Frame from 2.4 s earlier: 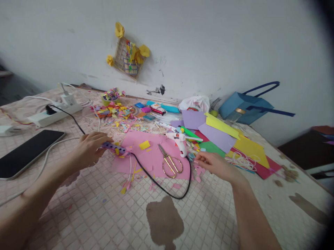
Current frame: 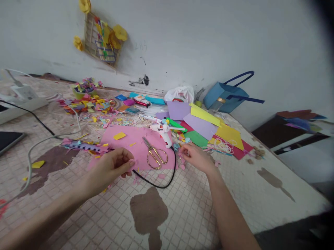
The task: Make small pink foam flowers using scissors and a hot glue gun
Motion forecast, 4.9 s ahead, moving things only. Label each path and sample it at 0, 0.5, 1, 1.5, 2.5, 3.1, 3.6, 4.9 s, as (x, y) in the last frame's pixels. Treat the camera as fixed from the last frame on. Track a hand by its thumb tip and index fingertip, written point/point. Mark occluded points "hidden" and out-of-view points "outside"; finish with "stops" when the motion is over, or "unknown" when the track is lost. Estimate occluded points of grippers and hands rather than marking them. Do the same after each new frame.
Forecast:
small stack of pink foam petals: (133, 165) (136, 161) (149, 171) (147, 170) (143, 169) (149, 167) (147, 168) (146, 173)
left hand: (137, 162)/(132, 164) (138, 161)/(137, 158) (152, 171)/(151, 175) (150, 168)/(147, 175) (145, 167)/(140, 176) (145, 161)/(145, 158) (147, 167)/(145, 168) (145, 171)/(147, 173)
right hand: (184, 154)/(182, 154) (183, 151)/(183, 153) (156, 170)/(154, 173) (156, 165)/(156, 170) (173, 163)/(173, 164) (156, 172)/(149, 174) (151, 174)/(144, 176) (204, 152)/(201, 151)

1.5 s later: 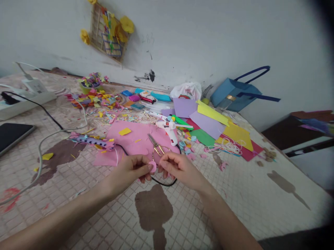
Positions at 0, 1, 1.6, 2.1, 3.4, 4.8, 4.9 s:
left hand: (156, 165)/(153, 172) (151, 164)/(146, 173) (151, 158)/(150, 155) (153, 164)/(151, 165) (151, 168)/(152, 170) (154, 168)/(152, 173) (154, 168)/(151, 173)
right hand: (162, 163)/(161, 168) (179, 161)/(178, 162) (162, 169)/(155, 172) (157, 172)/(150, 173) (211, 151)/(208, 150) (159, 172)/(156, 171) (160, 167)/(158, 165)

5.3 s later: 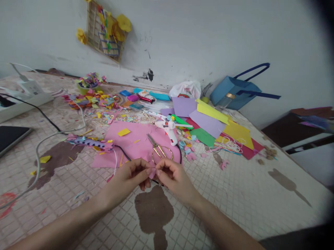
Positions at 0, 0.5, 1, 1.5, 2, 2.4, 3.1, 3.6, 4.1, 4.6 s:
small stack of pink foam petals: (153, 173) (151, 171) (151, 172) (148, 172) (148, 176) (148, 175) (145, 170) (145, 169) (143, 167) (143, 166)
left hand: (155, 171)/(152, 175) (152, 169)/(147, 175) (154, 171)/(148, 176) (151, 171)/(146, 175) (151, 173)/(146, 178) (150, 175)/(145, 180) (146, 169)/(141, 176) (146, 168)/(142, 174) (145, 166)/(141, 170) (146, 166)/(142, 174)
right hand: (156, 172)/(157, 175) (193, 137)/(191, 137) (190, 134)/(188, 135) (166, 157)/(162, 158) (157, 167)/(153, 161) (151, 173)/(146, 168) (155, 176)/(155, 179) (147, 167)/(149, 171) (145, 168)/(149, 172) (149, 161)/(148, 171)

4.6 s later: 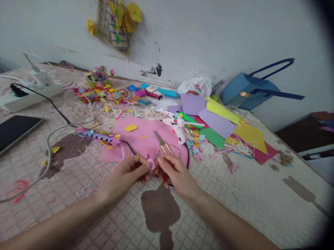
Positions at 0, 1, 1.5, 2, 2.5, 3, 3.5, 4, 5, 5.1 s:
small stack of pink foam petals: (151, 164) (151, 163) (151, 164) (149, 163) (150, 165) (154, 169) (155, 175) stops
left hand: (154, 164)/(151, 172) (154, 164)/(151, 169) (152, 162)/(150, 170) (153, 163)/(151, 169) (152, 163)/(151, 172) (155, 167)/(151, 175) (158, 174)/(153, 180) (159, 175)/(153, 181) (160, 178)/(152, 183) (159, 178)/(153, 183)
right hand: (158, 159)/(156, 169) (154, 164)/(157, 170) (158, 158)/(155, 169) (152, 164)/(155, 171) (156, 162)/(157, 166) (156, 167)/(154, 170) (160, 173)/(157, 179) (159, 172)/(157, 178) (158, 177)/(156, 182) (159, 176)/(158, 183)

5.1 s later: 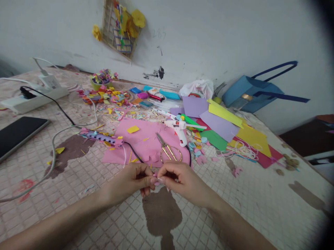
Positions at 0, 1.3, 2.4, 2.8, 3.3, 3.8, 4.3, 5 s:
small stack of pink foam petals: (156, 179) (154, 167) (157, 170) (155, 168) (156, 168) (155, 169) stops
left hand: (161, 180)/(154, 185) (157, 168)/(153, 174) (157, 170)/(153, 175) (157, 171)/(153, 176) (157, 170)/(153, 176) (157, 168)/(153, 177) stops
right hand: (161, 178)/(159, 186) (156, 168)/(158, 175) (161, 161)/(161, 174) (156, 165)/(159, 173) (161, 160)/(160, 173) (157, 166)/(159, 173) stops

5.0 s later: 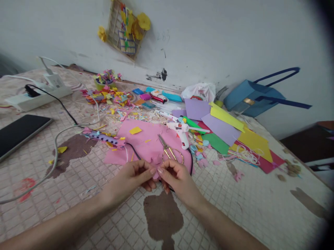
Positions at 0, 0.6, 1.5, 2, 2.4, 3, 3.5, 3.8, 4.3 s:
right hand: (159, 168)/(161, 176) (159, 168)/(162, 175) (160, 168)/(161, 174) (206, 150)/(204, 150) (201, 152)/(203, 154) (163, 177)/(165, 178) (201, 148)/(204, 149) (173, 170)/(174, 169) (162, 173)/(164, 174)

